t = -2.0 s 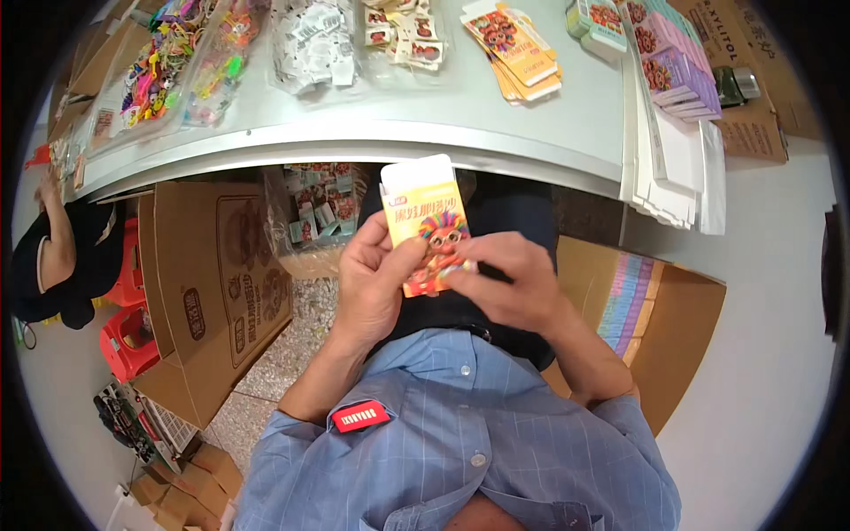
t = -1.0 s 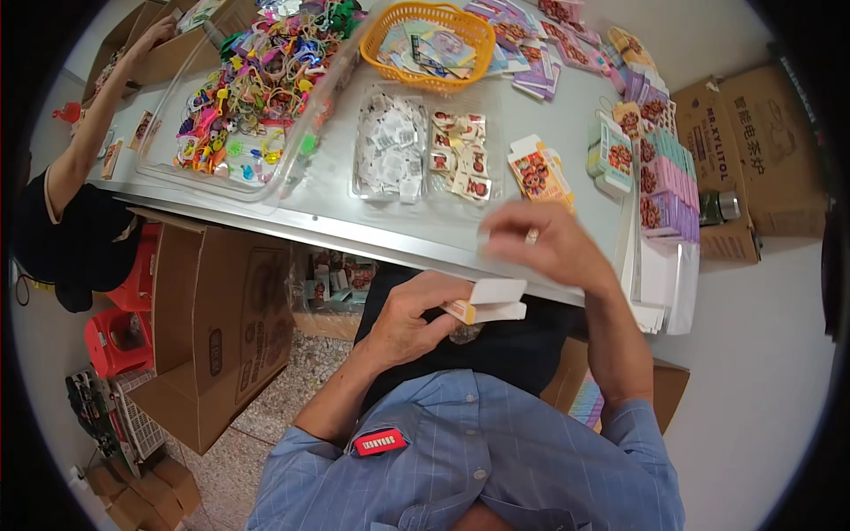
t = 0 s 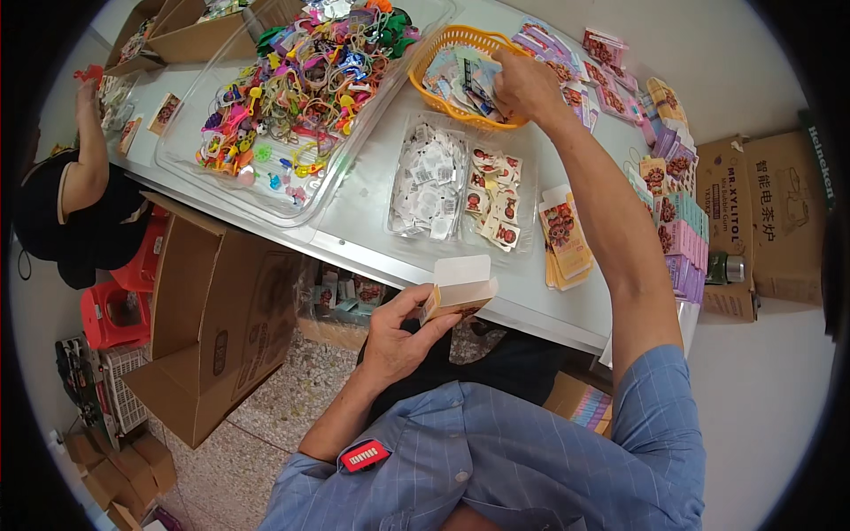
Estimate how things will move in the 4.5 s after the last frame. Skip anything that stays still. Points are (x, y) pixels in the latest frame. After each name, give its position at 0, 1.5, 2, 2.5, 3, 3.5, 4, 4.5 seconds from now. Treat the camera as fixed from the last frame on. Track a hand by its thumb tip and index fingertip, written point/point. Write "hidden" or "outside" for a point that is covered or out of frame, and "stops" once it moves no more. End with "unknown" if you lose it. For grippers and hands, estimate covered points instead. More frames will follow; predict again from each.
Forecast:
yellow cartoon carton: (458, 296) (469, 309) (459, 306) (458, 306) (472, 305) (447, 305) (428, 295) (427, 292)
yellow-backed sticker: hidden hidden hidden (482, 197) (497, 296) hidden hidden hidden
left hand: (453, 319)/(446, 289) (460, 332)/(454, 306) (455, 326)/(448, 301) (453, 327)/(446, 302) (464, 325)/(457, 299) (443, 323)/(435, 300) (426, 317)/(415, 293) (423, 313)/(412, 289)
right hand: (504, 76)/(499, 58) (529, 201)/(534, 182) (480, 206)/(480, 198) (491, 204)/(494, 197) (511, 292)/(513, 286) (476, 280)/(468, 277) (455, 186)/(457, 165) (462, 168)/(462, 160)

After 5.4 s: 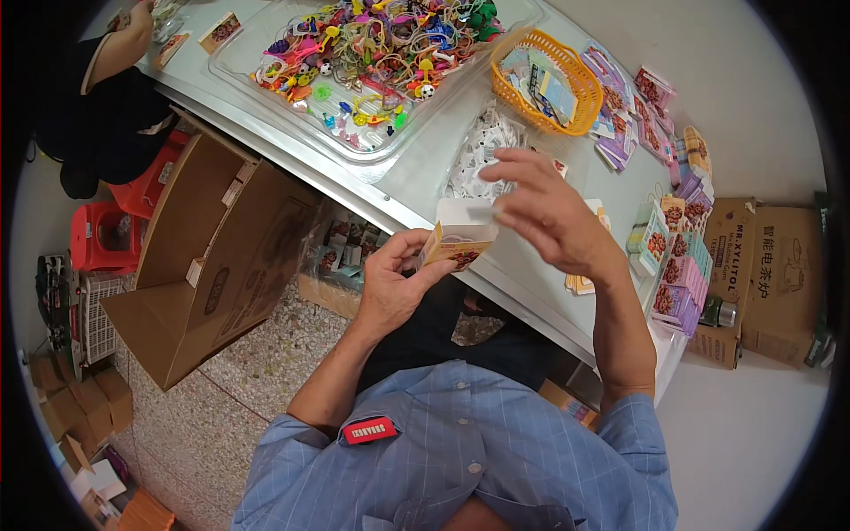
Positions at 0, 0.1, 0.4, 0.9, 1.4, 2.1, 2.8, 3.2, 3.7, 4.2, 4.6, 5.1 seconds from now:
yellow cartoon carton: (460, 244) (455, 248) (445, 249) (419, 259) (423, 257) (407, 256) (462, 214) (509, 236) (522, 256) (533, 263) (509, 333) (444, 357)
small clear sachet: (483, 212) (473, 232) hidden hidden hidden hidden hidden hidden hidden hidden hidden hidden
yellow cord toy with blue charm: hidden hidden hidden hidden (342, 39) (417, 69) (530, 140) (554, 228) (557, 248) (541, 263) hidden hidden
left hand: (448, 265)/(439, 238) (452, 267)/(446, 241) (444, 269)/(438, 243) (411, 279)/(400, 254) (416, 277)/(405, 252) (402, 277)/(390, 253) (456, 237)/(442, 211) (508, 260)/(497, 232) (526, 277)/(519, 252) (529, 286)/(524, 258) (503, 353)/(503, 300) (430, 360)/(434, 337)
right hand: (508, 214)/(509, 207) (496, 236)/(494, 231) (484, 233)/(471, 222) (369, 101)/(348, 99) (356, 30)/(351, 37) (357, 114)/(365, 108) (544, 159)/(537, 152) (575, 248)/(567, 240) (565, 264)/(566, 254) (589, 285)/(583, 266) (555, 326)/(544, 310) (462, 339)/(461, 338)

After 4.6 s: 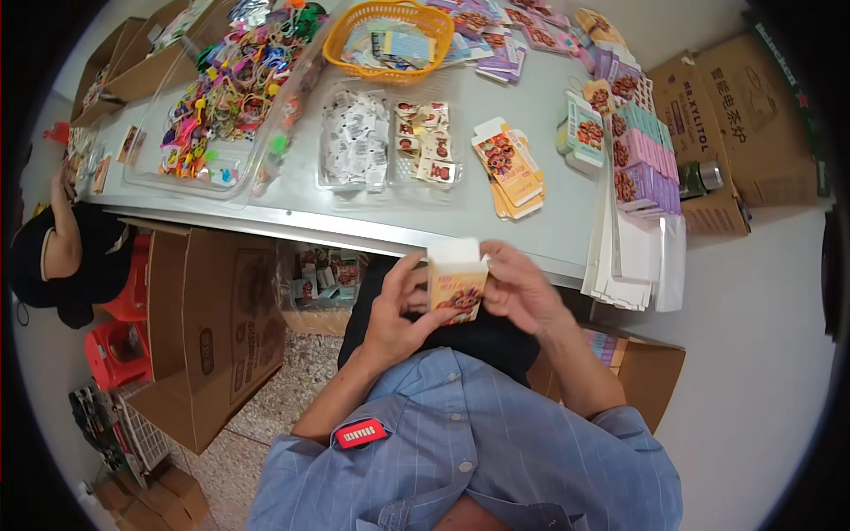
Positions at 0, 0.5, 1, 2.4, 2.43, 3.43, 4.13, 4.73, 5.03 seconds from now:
yellow cartoon carton: (457, 288) (411, 336) (410, 335) (410, 337) (410, 339) (587, 198) stops
yellow cartoon carton: (509, 165) (509, 165) (509, 165) (509, 165) (509, 165) (506, 155) (402, 299) (412, 314) (416, 331)
left hand: (451, 310)/(426, 257) (407, 345)/(401, 321) (394, 322)/(392, 309) (398, 329)/(400, 320) (398, 330)/(400, 321) (420, 303)/(418, 288) (423, 339)/(428, 277) (391, 310)/(384, 292) (398, 324)/(402, 314)
right hand: (493, 261)/(479, 250) (426, 313)/(427, 312) (423, 324)/(417, 314) (421, 323)/(417, 317) (422, 326)/(417, 319) (500, 171)/(530, 140) (426, 305)/(424, 295) (421, 306)/(420, 283) (422, 317)/(423, 306)

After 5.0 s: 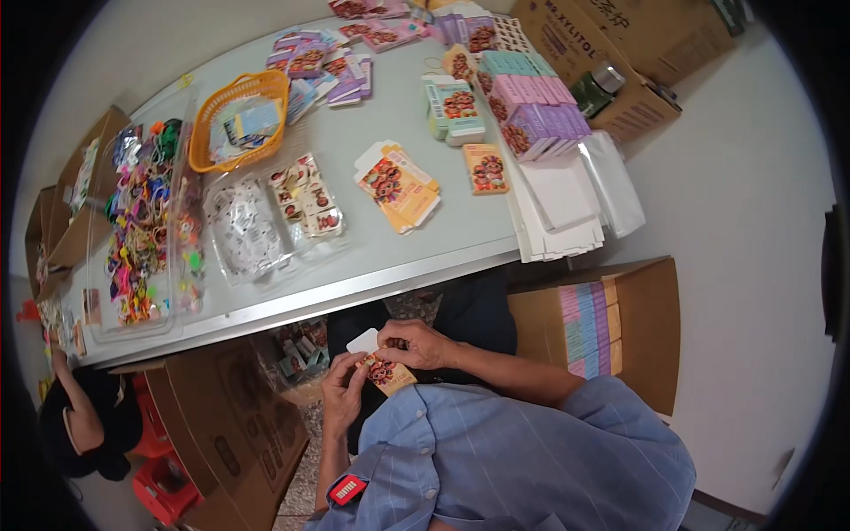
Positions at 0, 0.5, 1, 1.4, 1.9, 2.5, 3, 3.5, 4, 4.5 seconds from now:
yellow cartoon carton: (384, 368) (391, 370) (390, 369) (393, 369) (330, 359) (330, 338) (327, 312) (344, 311) stops
blue card packet: hidden hidden hidden (256, 122) (256, 122) (254, 118) (254, 133) (306, 274) (326, 301) (328, 302)
left hand: (366, 367)/(366, 357) (370, 362)/(366, 351) (368, 359)/(369, 352) (374, 374)/(364, 357) (322, 360)/(317, 344) (321, 341)/(313, 328) (315, 318)/(305, 305) (334, 323)/(318, 306) (334, 330)/(317, 315) (335, 330)/(320, 315)
right hand: (383, 353)/(381, 342) (388, 353)/(383, 346) (384, 352)/(379, 348) (394, 366)/(380, 353) (351, 317)/(337, 315) (260, 128)/(252, 116) (276, 123)/(272, 93) (337, 264)/(309, 247) (318, 184)/(304, 168) (333, 190)/(325, 180)

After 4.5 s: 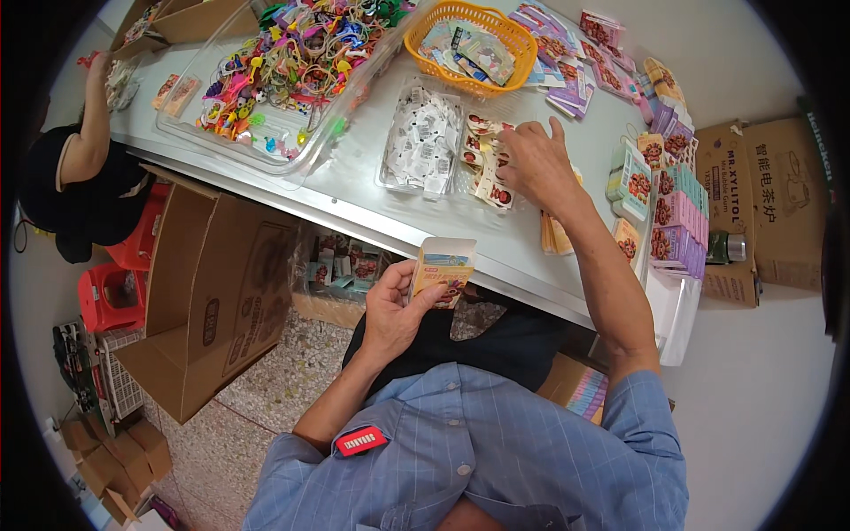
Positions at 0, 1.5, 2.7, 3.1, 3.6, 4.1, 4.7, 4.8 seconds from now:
yellow cartoon carton: (441, 277) (435, 266) (448, 270) (441, 269) (434, 270) (427, 268) (416, 258) (418, 251)
blue card packet: (446, 260) (436, 246) (446, 253) (439, 250) (438, 251) (430, 248) (417, 235) (418, 230)
yellow-backed sticker: hidden (506, 158) (464, 251) hidden hidden hidden hidden hidden
small clear sachet: hidden hidden hidden hidden hidden (467, 138) (434, 149) (435, 152)
left hand: (439, 290)/(430, 266) (432, 276)/(424, 255) (446, 284)/(436, 257) (442, 283)/(432, 256) (432, 283)/(422, 258) (426, 281)/(417, 255) (413, 271)/(404, 247) (414, 266)/(404, 242)
right hand: (510, 169)/(508, 154) (519, 152)/(518, 168) (459, 244)/(465, 237) (456, 250)/(456, 240) (459, 150)/(467, 132) (464, 140)/(467, 134) (467, 149)/(459, 142) (471, 150)/(463, 140)

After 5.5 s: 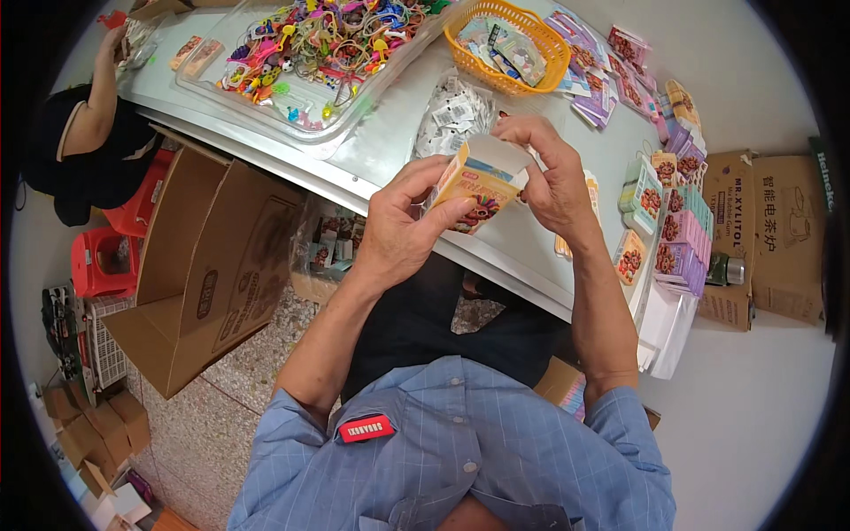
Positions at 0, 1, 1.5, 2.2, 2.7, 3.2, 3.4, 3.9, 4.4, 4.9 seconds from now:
yellow cartoon carton: (475, 190) (466, 203) (408, 232) (378, 243) (413, 204) (434, 211) (423, 217) (407, 231) (381, 223) (423, 235)
blue card packet: (487, 167) (432, 202) (411, 217) (377, 228) (409, 181) hidden hidden hidden hidden hidden
brown cord toy with green charm: hidden hidden hidden (315, 71) (400, 77) (428, 162) hidden hidden hidden hidden
left hand: (469, 206)/(466, 169) (462, 229)/(458, 196) (403, 255)/(396, 226) (374, 262)/(368, 239) (404, 224)/(398, 197) (431, 238)/(422, 201) (421, 238)/(412, 206) (398, 254)/(388, 227) (377, 245)/(367, 219) (417, 262)/(409, 231)
right hand: (516, 147)/(504, 139) (504, 198)/(491, 181) (358, 63)/(345, 48) (322, 51)/(314, 52) (423, 51)/(401, 40) (452, 203)/(434, 187) (445, 230)/(422, 202) (307, 110)/(297, 107) (300, 71)/(298, 69) (441, 237)/(425, 211)

